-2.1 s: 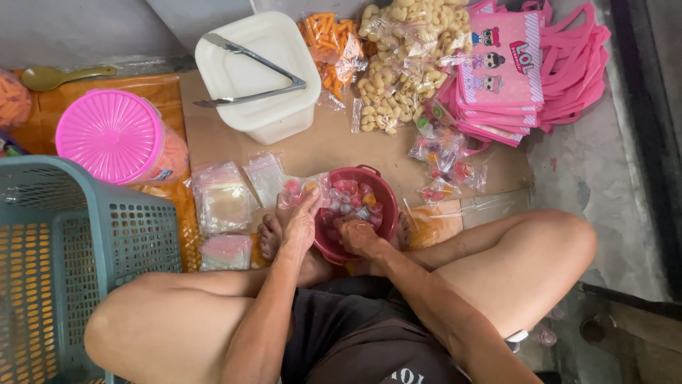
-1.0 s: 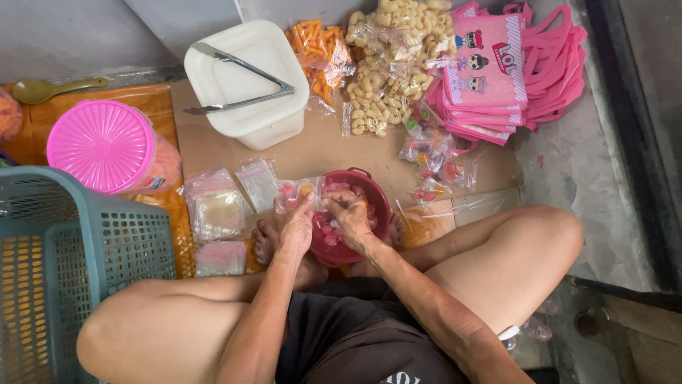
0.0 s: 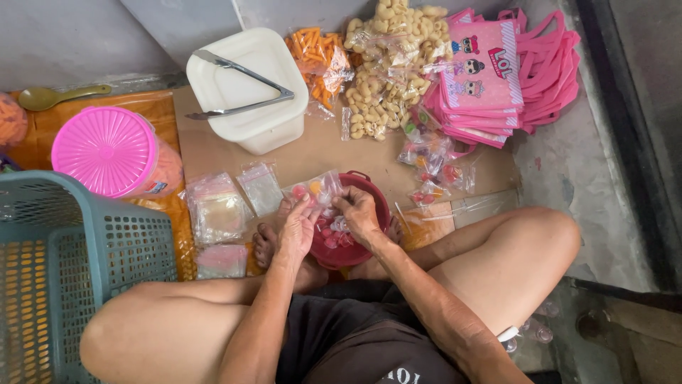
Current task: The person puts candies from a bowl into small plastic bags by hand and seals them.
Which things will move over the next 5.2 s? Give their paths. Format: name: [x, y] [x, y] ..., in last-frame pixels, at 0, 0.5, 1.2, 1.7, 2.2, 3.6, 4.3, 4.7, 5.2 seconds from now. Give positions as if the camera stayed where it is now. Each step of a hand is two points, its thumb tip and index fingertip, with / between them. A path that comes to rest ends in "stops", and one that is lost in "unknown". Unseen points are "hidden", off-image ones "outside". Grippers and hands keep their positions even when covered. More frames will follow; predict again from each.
small clear zip bag filled with candies: [314, 191] [329, 210] [330, 207] [335, 209] [334, 209] [336, 206] [444, 178] stops
small clear zip bag: [261, 189] [261, 189] [261, 189] [261, 189] [261, 189] [261, 189] [261, 189] [258, 189] [275, 181]
left hand: [310, 194]/[299, 193] [327, 204]/[319, 193] [319, 191]/[324, 196] [326, 194]/[331, 201] [334, 196]/[338, 204] [319, 195]/[316, 192] [258, 205]/[257, 205] [257, 203]/[249, 202] [281, 192]/[283, 184]
right hand: [332, 200]/[332, 198] [342, 193]/[338, 186] [341, 191]/[347, 181] [336, 195]/[346, 182] [332, 199]/[342, 184] [348, 188]/[357, 183] [447, 164]/[444, 161] [397, 160]/[424, 149] [333, 190]/[345, 164]

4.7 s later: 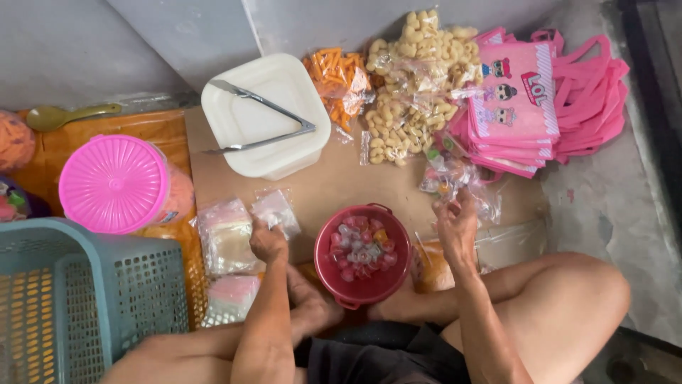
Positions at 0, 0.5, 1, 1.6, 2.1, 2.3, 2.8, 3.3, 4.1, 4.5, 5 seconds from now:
small clear zip bag: [276, 213] [298, 215] [352, 241] [316, 241] [316, 242] [309, 241] [314, 249] [310, 244] [324, 246] [321, 245] [330, 245]
left hand: [274, 224]/[266, 223] [301, 220]/[303, 211] [335, 228]/[296, 213] [332, 225]/[319, 228] [322, 222]/[314, 230] [319, 221]/[312, 230] [326, 223]/[316, 229] [325, 227]/[319, 230] [332, 226]/[329, 227] [317, 225]/[319, 230] [345, 233]/[341, 233]
right hand: [434, 201]/[463, 187] [360, 230]/[374, 200] [367, 238]/[372, 223] [364, 259]/[366, 255] [358, 268]/[363, 263] [354, 255]/[347, 254] [337, 268]/[336, 251] [348, 247]/[347, 231] [349, 239]/[354, 230] [350, 242]/[355, 225] [346, 242]/[350, 230]

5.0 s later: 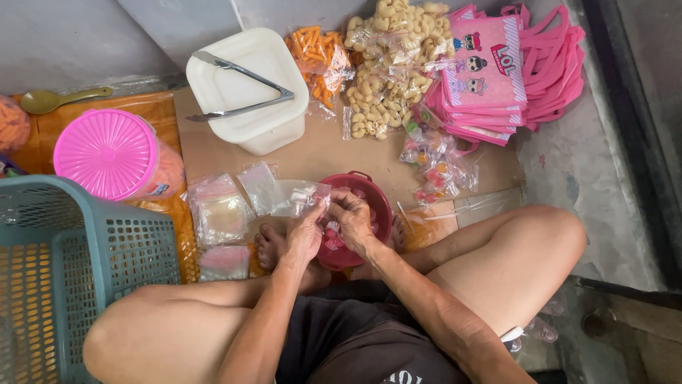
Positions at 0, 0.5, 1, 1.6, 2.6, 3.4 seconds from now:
small red jelly candy: [323, 202] [310, 193] [293, 192] [301, 193] [293, 195] [286, 198]
small pink jelly candy: hidden hidden hidden [332, 196] [307, 198] [300, 202]
left hand: [321, 196]/[318, 199] [319, 193]/[317, 188] [304, 190]/[292, 187] [311, 196]/[305, 191] [313, 195]/[312, 192] [312, 199]/[301, 198]
right hand: [322, 205]/[325, 194] [328, 201]/[327, 198] [333, 244]/[338, 241] [330, 199]/[340, 188] [355, 204]/[356, 197] [356, 212]/[355, 203]

